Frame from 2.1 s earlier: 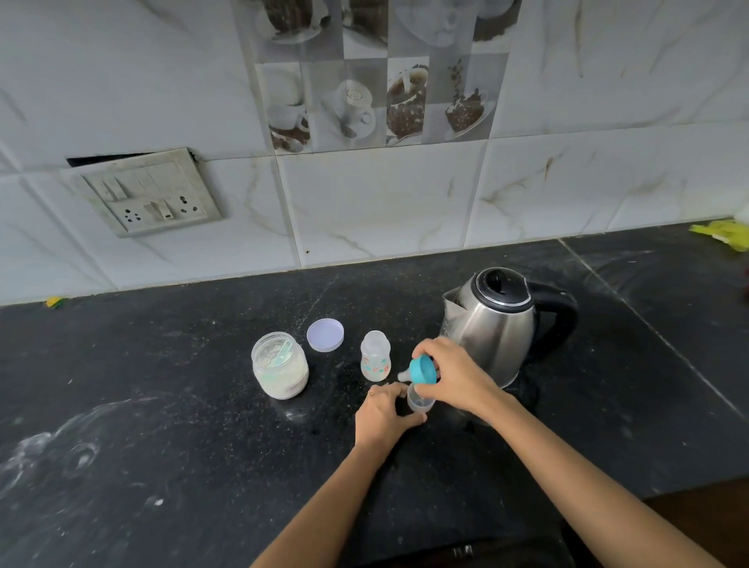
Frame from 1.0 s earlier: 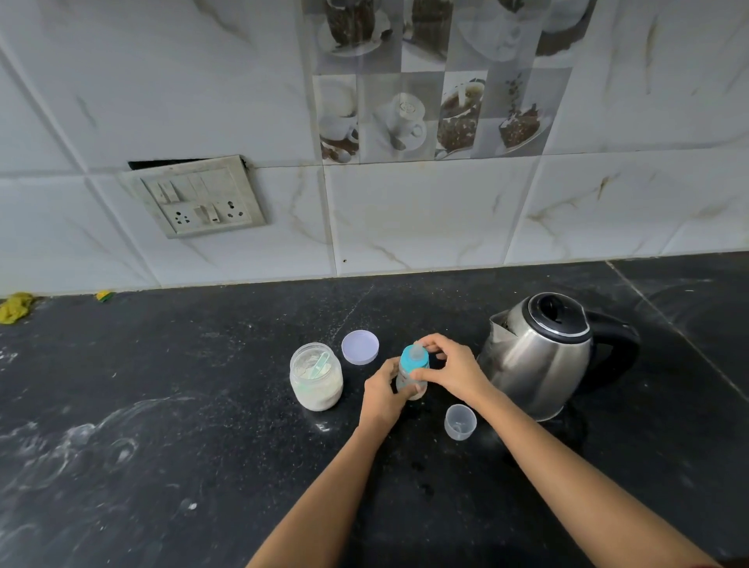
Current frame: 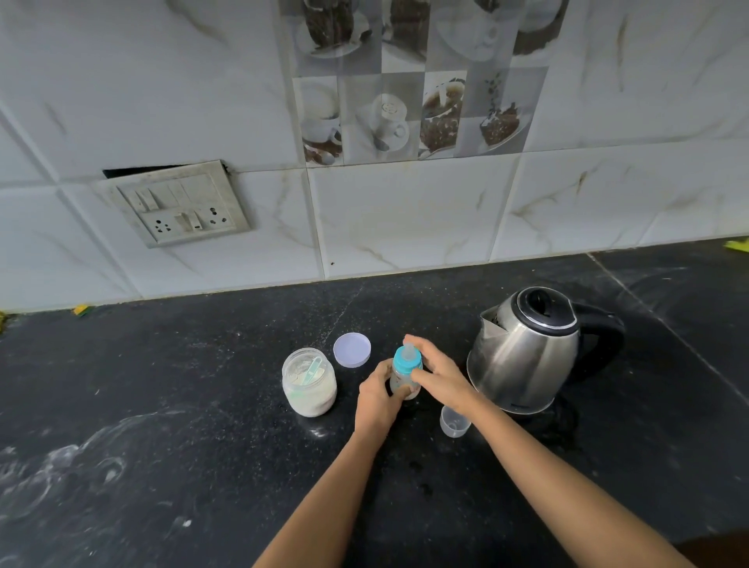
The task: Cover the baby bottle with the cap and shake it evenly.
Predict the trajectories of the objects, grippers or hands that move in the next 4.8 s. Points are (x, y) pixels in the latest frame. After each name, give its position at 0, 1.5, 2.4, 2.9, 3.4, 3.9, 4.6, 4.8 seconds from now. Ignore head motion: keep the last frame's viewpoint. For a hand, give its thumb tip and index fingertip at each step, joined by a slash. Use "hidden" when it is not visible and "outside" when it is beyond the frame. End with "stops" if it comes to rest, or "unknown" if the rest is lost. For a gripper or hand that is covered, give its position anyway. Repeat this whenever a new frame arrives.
clear plastic bottle cap: (454, 422) (454, 422) (454, 422) (446, 386) (415, 327) (406, 353) (403, 351) (408, 341)
right hand: (412, 378)/(404, 338) (396, 373)/(408, 351) (388, 371)/(422, 353) (436, 402)/(430, 374) (412, 335)/(404, 309) (404, 370)/(401, 346) (395, 371)/(402, 338) (404, 370)/(403, 327)

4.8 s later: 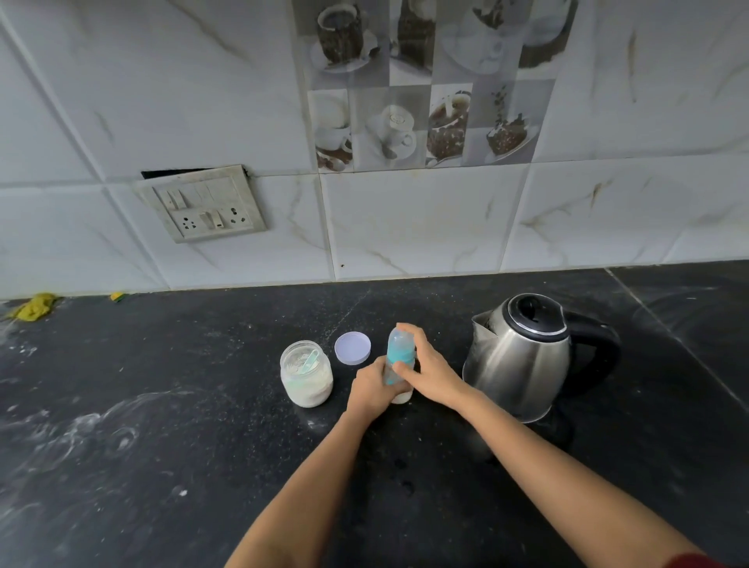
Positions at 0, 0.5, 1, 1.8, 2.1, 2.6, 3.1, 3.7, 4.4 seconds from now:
clear printed baby bottle: (399, 381) (414, 370) (396, 353) (387, 332) (390, 333) (411, 341) (401, 329) (391, 358) (407, 341)
teal ring with nipple: (400, 354) (428, 343) (414, 323) (416, 324) (415, 317) (423, 318) (421, 310) (400, 318) (429, 316)
clear plastic bottle cap: (401, 340) (435, 332) (423, 307) (426, 323) (423, 312) (431, 312) (430, 305) (404, 304) (435, 311)
left hand: (413, 385)/(399, 366) (398, 366)/(390, 357) (356, 414)/(349, 407) (364, 425)/(359, 417) (364, 426)/(361, 418) (363, 426)/(360, 418) (363, 426)/(360, 419) (364, 426)/(359, 416) (346, 431)/(345, 419)
right hand: (396, 367)/(397, 325) (420, 343)/(435, 322) (398, 336)/(427, 297) (400, 319)/(418, 315) (403, 310)/(419, 305) (419, 305)/(423, 305) (411, 314)/(428, 295) (390, 328)/(411, 295) (412, 318)/(437, 301)

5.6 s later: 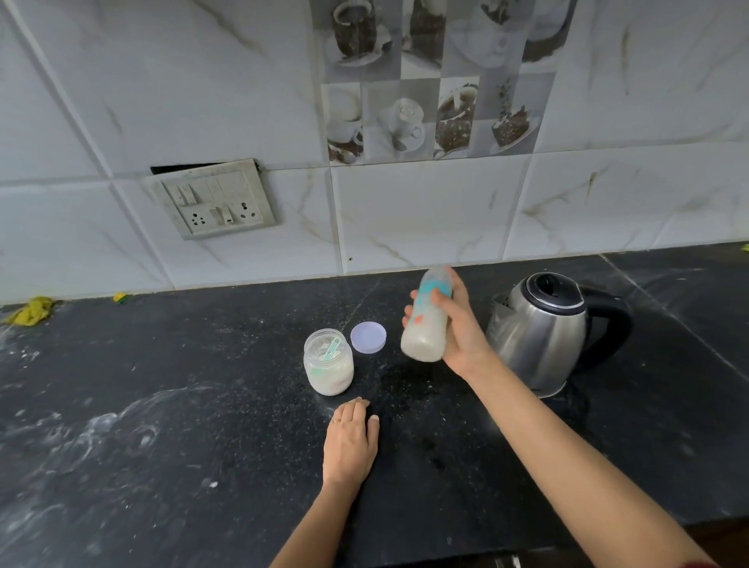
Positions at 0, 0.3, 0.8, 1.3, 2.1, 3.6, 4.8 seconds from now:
clear printed baby bottle: (426, 329) (447, 306) (449, 305) (452, 309) (454, 311) (440, 318) (453, 295)
teal ring with nipple: (435, 289) (463, 270) (456, 262) (454, 265) (456, 267) (441, 275) (469, 261)
clear plastic bottle cap: (439, 275) (470, 255) (459, 244) (456, 246) (459, 248) (442, 257) (474, 247)
right hand: (426, 294)/(437, 269) (453, 270)/(464, 249) (481, 243)/(440, 253) (476, 244)/(443, 259) (491, 245)/(462, 235) (448, 260)/(435, 259) (477, 254)/(455, 258)

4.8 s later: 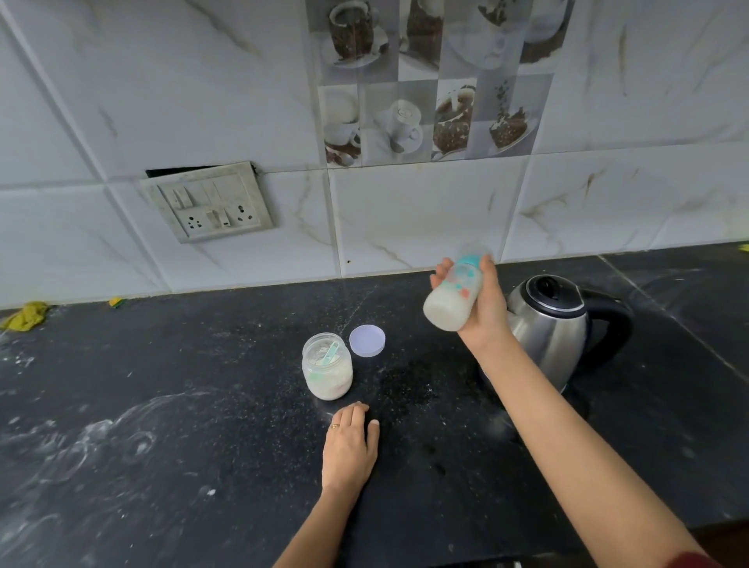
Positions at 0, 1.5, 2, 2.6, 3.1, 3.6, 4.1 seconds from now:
clear printed baby bottle: (453, 299) (440, 303) (441, 313) (443, 299) (437, 311) (440, 311) (439, 304)
teal ring with nipple: (468, 265) (456, 262) (448, 269) (462, 259) (449, 267) (449, 266) (451, 258)
clear plastic bottle cap: (474, 251) (465, 245) (453, 251) (471, 244) (455, 249) (454, 247) (458, 240)
right hand: (477, 257)/(454, 261) (451, 277)/(458, 241) (451, 280)/(453, 250) (453, 276)/(461, 243) (445, 285)/(450, 245) (448, 285)/(451, 239) (449, 278)/(454, 233)

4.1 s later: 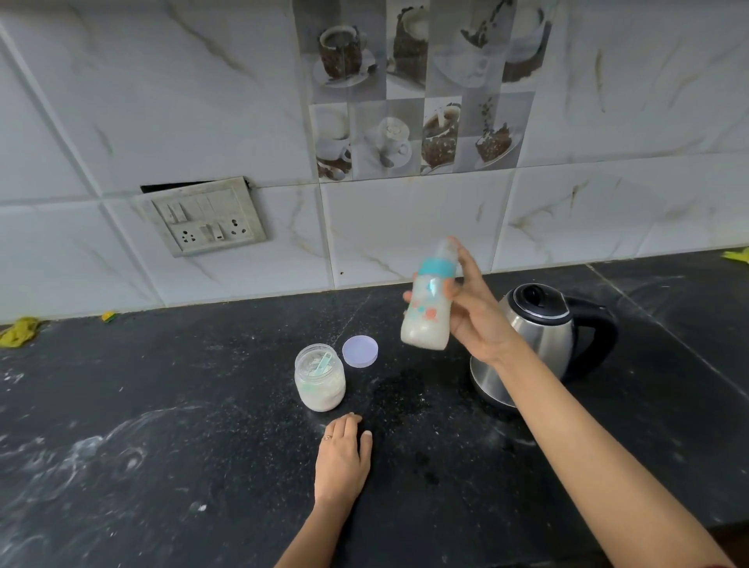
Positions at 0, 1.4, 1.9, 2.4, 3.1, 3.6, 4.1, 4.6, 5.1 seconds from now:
clear printed baby bottle: (427, 313) (422, 303) (431, 302) (431, 299) (421, 323) (433, 294) (417, 322) (419, 323) (431, 292)
teal ring with nipple: (438, 268) (439, 263) (454, 266) (453, 268) (426, 278) (453, 256) (423, 280) (420, 281) (449, 254)
clear plastic bottle cap: (444, 251) (450, 245) (467, 255) (462, 260) (429, 260) (461, 244) (426, 262) (421, 265) (456, 243)
right hand: (435, 287)/(441, 243) (432, 277)/(456, 236) (447, 273)/(468, 253) (451, 270)/(464, 258) (427, 292)/(431, 249) (448, 268)/(456, 245) (426, 289)/(433, 257) (427, 286)/(433, 261) (443, 259)/(452, 245)

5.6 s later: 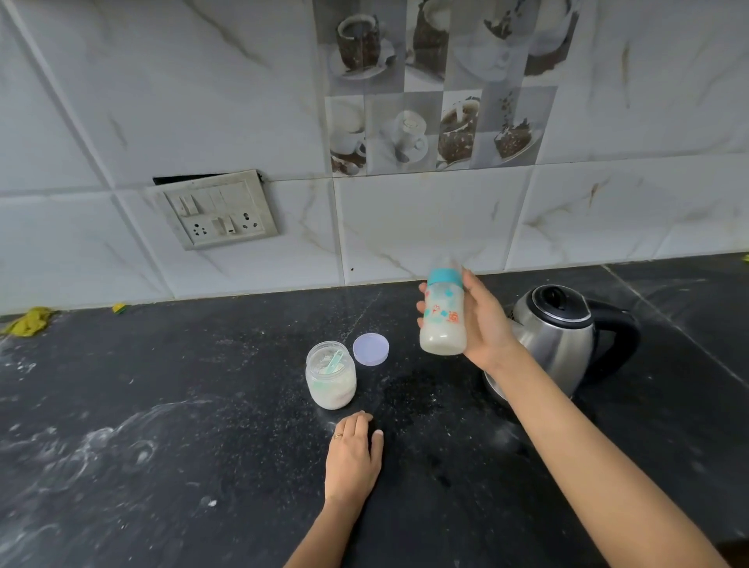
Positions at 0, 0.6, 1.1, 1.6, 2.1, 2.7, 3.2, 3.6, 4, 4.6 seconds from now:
clear printed baby bottle: (444, 319) (443, 290) (446, 302) (445, 310) (448, 311) (451, 307) (454, 303) (442, 317) (440, 310) (438, 297)
teal ring with nipple: (445, 276) (465, 251) (464, 259) (458, 266) (466, 265) (473, 263) (475, 260) (456, 271) (459, 265) (467, 260)
clear plastic bottle cap: (446, 261) (477, 236) (473, 241) (466, 245) (476, 244) (484, 244) (487, 244) (465, 252) (469, 248) (481, 247)
right hand: (453, 269)/(431, 274) (447, 279)/(457, 239) (453, 282)/(464, 237) (452, 291)/(459, 235) (456, 287)/(465, 236) (459, 288)/(468, 239) (464, 281)/(473, 239) (447, 291)/(458, 242) (448, 287)/(459, 243) (451, 277)/(465, 243)

